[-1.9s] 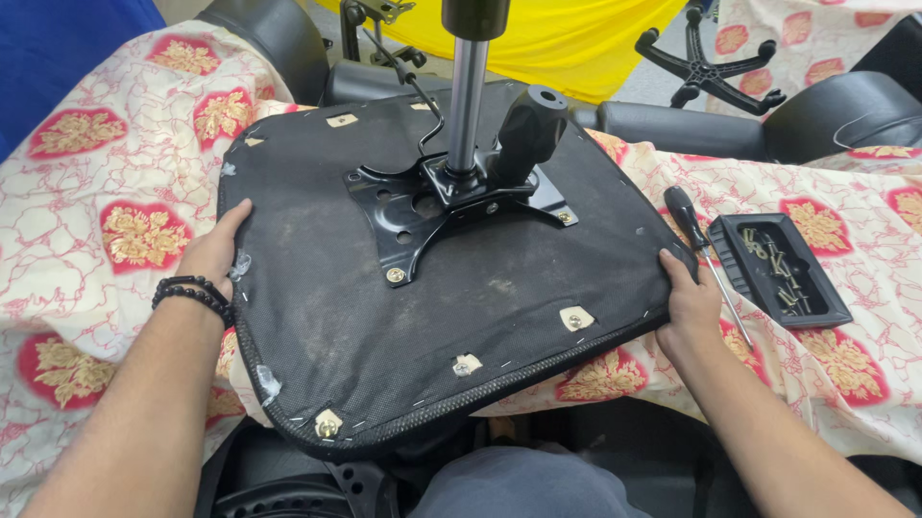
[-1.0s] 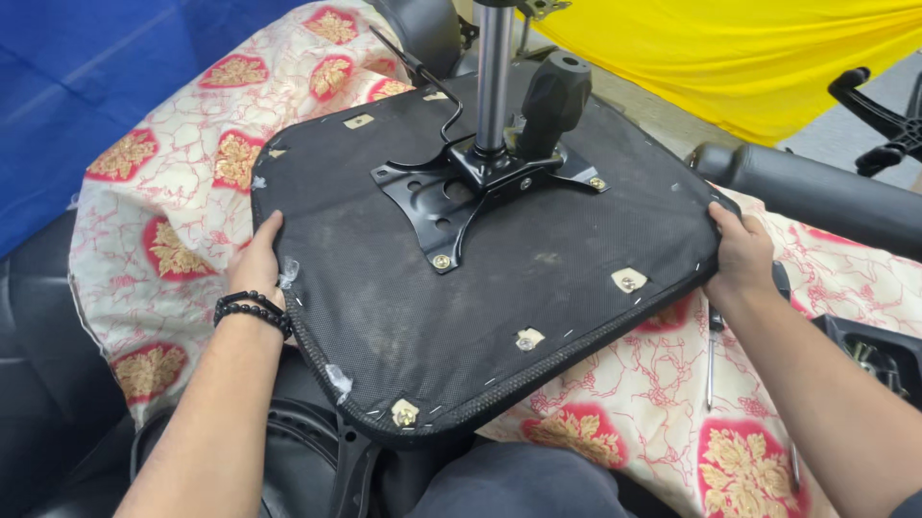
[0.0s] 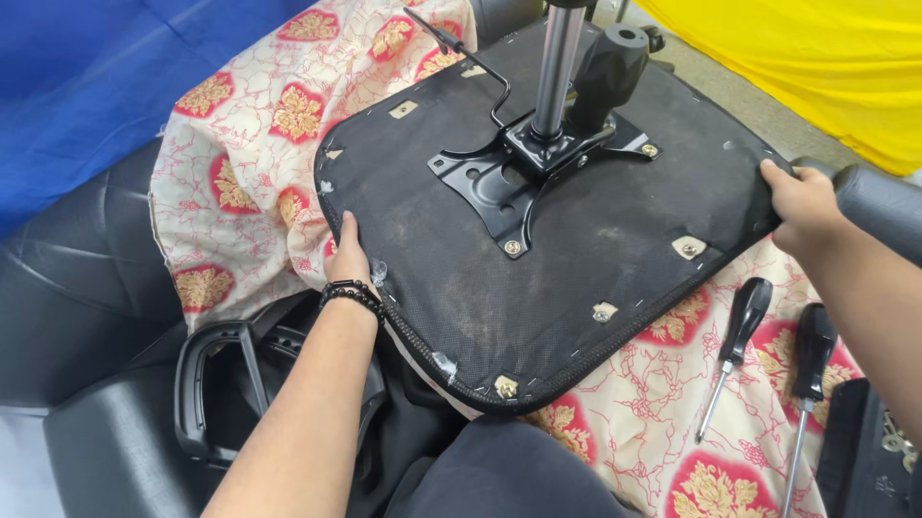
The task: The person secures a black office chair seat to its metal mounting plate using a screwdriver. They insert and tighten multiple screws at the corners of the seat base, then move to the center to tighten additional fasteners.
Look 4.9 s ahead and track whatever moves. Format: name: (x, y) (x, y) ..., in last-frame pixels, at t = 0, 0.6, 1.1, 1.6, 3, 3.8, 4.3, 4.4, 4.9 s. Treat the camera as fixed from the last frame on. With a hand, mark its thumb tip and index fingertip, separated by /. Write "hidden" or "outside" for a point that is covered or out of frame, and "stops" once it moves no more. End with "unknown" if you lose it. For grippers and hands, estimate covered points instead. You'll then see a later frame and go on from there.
black chair seat with mounting plate: (542, 209) (541, 198) (536, 223) (533, 229) (526, 219) (534, 223) (527, 222) (530, 219) (537, 226)
left hand: (346, 212)/(356, 218) (363, 213)/(379, 244) (384, 225)/(419, 239) (351, 190)/(347, 200) (357, 170)/(378, 188) (369, 194)/(365, 194) (391, 164)/(403, 180) (392, 166)/(404, 186) (394, 164)/(405, 178)
right hand: (766, 159)/(762, 168) (767, 220)/(788, 215) (666, 372)/(672, 372) (625, 419)/(629, 428) (627, 398)/(648, 396) (636, 386)/(647, 405) (630, 387)/(654, 406) (635, 385)/(658, 406) (643, 390)/(665, 404)

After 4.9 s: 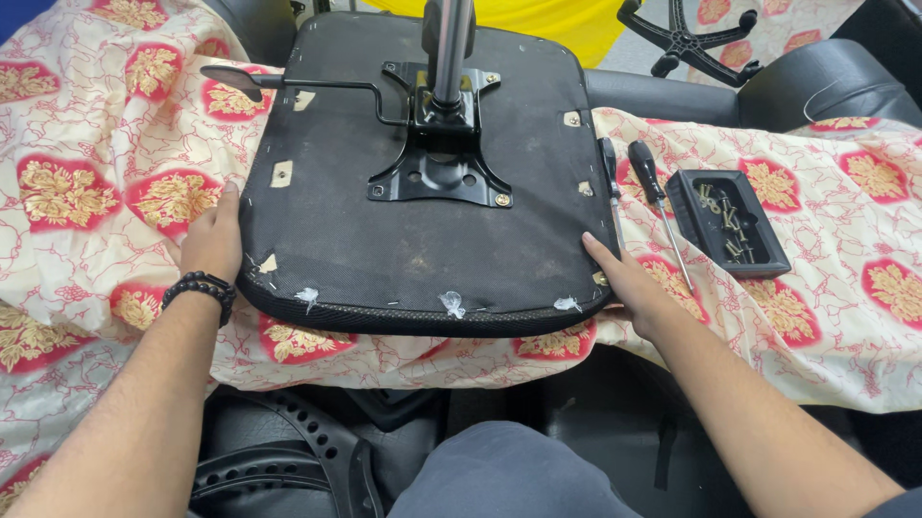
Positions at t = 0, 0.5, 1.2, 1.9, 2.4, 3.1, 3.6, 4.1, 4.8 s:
brass screw with washer: hidden hidden hidden hidden hidden hidden (685, 210) (664, 198) hidden
left hand: (227, 187)/(234, 205) (287, 215)/(241, 194) (468, 231)/(458, 194) (626, 240)/(617, 213) (663, 239)/(658, 216) (651, 250)/(643, 234) (678, 211)/(667, 190) (653, 200)/(636, 186) (624, 224)/(608, 211)
right hand: (587, 239)/(588, 249) (588, 234)/(592, 246) (686, 235)/(683, 237) (685, 234)/(695, 221) (676, 228)/(682, 226) (672, 223)/(676, 206) (694, 207)/(688, 199) (681, 206)/(674, 201) (650, 220)/(657, 214)

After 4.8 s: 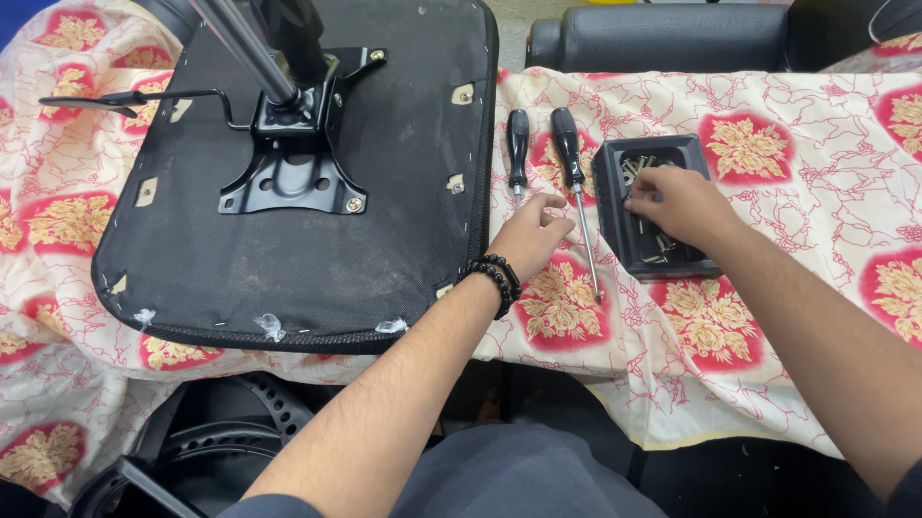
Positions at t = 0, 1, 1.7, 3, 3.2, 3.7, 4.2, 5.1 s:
long black-handled screwdriver: (578, 190) (578, 190) (578, 190) (578, 190) (578, 190) (589, 194) (601, 181) (488, 204)
brass screw with washer: hidden hidden (533, 199) (486, 259) (477, 252) (434, 251) (409, 273) (321, 258)
left hand: (569, 221)/(563, 201) (554, 218)/(559, 208) (520, 192)/(527, 189) (474, 251)/(488, 262) (460, 253)/(473, 252) (420, 253)/(429, 246) (405, 276)/(415, 262) (308, 251)/(323, 243)
right hand: (626, 205)/(640, 195) (635, 196)/(640, 183) (549, 209)/(540, 192) (592, 209)/(586, 210) (577, 211)/(574, 212) (584, 200)/(603, 164) (593, 187)/(600, 178) (497, 202)/(496, 183)

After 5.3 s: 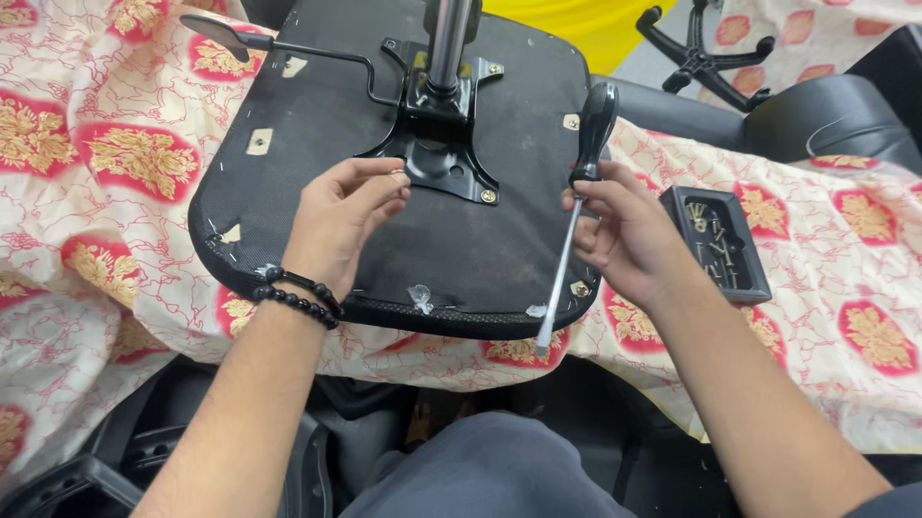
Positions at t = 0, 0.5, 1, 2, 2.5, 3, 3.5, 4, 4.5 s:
long black-handled screwdriver: (581, 190) (529, 138) (461, 47) (393, 14) outside outside outside outside outside
brass screw with washer: (399, 174) (339, 116) (353, 129) (357, 110) (348, 109) (352, 116) (361, 101) (354, 105) (350, 110)
left hand: (395, 175)/(402, 167) (341, 114)/(342, 99) (347, 129)/(350, 103) (353, 116)/(360, 99) (353, 115)/(352, 99) (355, 124)/(353, 109) (361, 114)/(362, 99) (354, 116)/(360, 101) (353, 116)/(353, 100)
right hand: (586, 187)/(581, 171) (567, 101)/(562, 108) (501, 1)/outside outside outside outside outside outside outside

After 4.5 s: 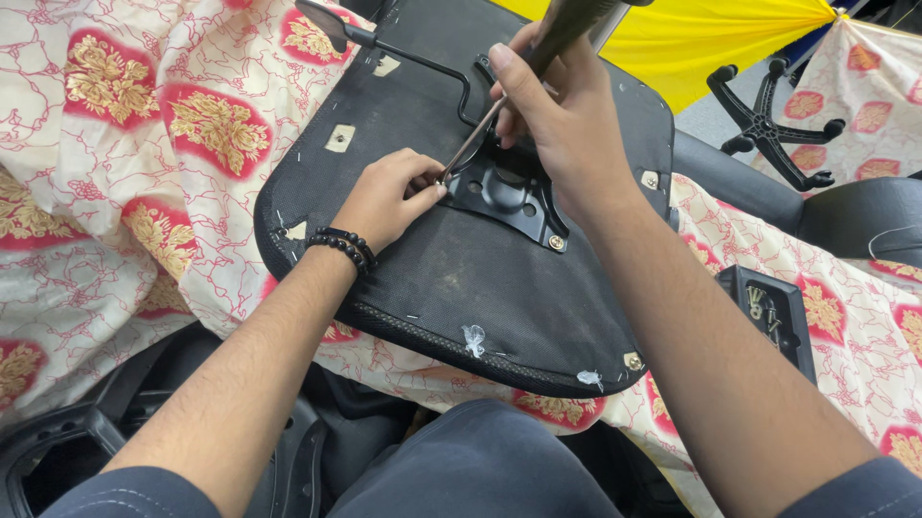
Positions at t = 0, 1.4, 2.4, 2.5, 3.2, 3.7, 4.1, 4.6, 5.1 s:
long black-handled screwdriver: (510, 89) (496, 82) (491, 89) (489, 89) (480, 70) (473, 70) (467, 62) (470, 78) (477, 69)
right hand: (498, 60)/(509, 58) (488, 58)/(502, 40) (488, 59)/(488, 58) (476, 60)/(488, 61) (469, 20)/(475, 37) (467, 27)/(472, 21) (464, 21)/(454, 17) (457, 45)/(467, 18) (470, 38)/(471, 12)

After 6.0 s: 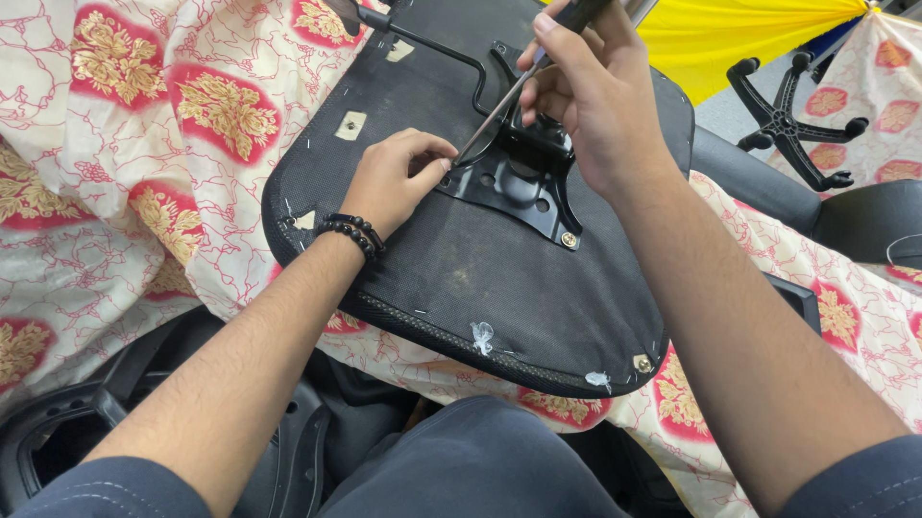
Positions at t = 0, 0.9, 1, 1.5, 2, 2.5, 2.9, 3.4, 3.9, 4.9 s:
long black-handled screwdriver: (536, 63) (550, 78) (551, 78) (566, 72) (577, 58) (572, 62) (557, 64) (546, 58) (540, 61) (535, 59)
brass screw with washer: (449, 164) (444, 174) (442, 169) (428, 141) (426, 131) (454, 169) (453, 167) (448, 162) (452, 171) (447, 170)
left hand: (445, 162)/(450, 152) (437, 173)/(439, 155) (433, 169)/(437, 152) (414, 138)/(427, 128) (421, 124)/(423, 106) (452, 165)/(456, 146) (446, 163)/(454, 146) (440, 159)/(447, 140) (444, 167)/(453, 160) (443, 170)/(443, 153)
right hand: (546, 28)/(548, 22) (561, 48)/(563, 38) (564, 50)/(563, 39) (590, 47)/(580, 35) (599, 31)/(592, 19) (584, 34)/(579, 24) (564, 36)/(560, 29) (553, 27)/(550, 24) (543, 31)/(540, 26) (540, 26)/(537, 23)

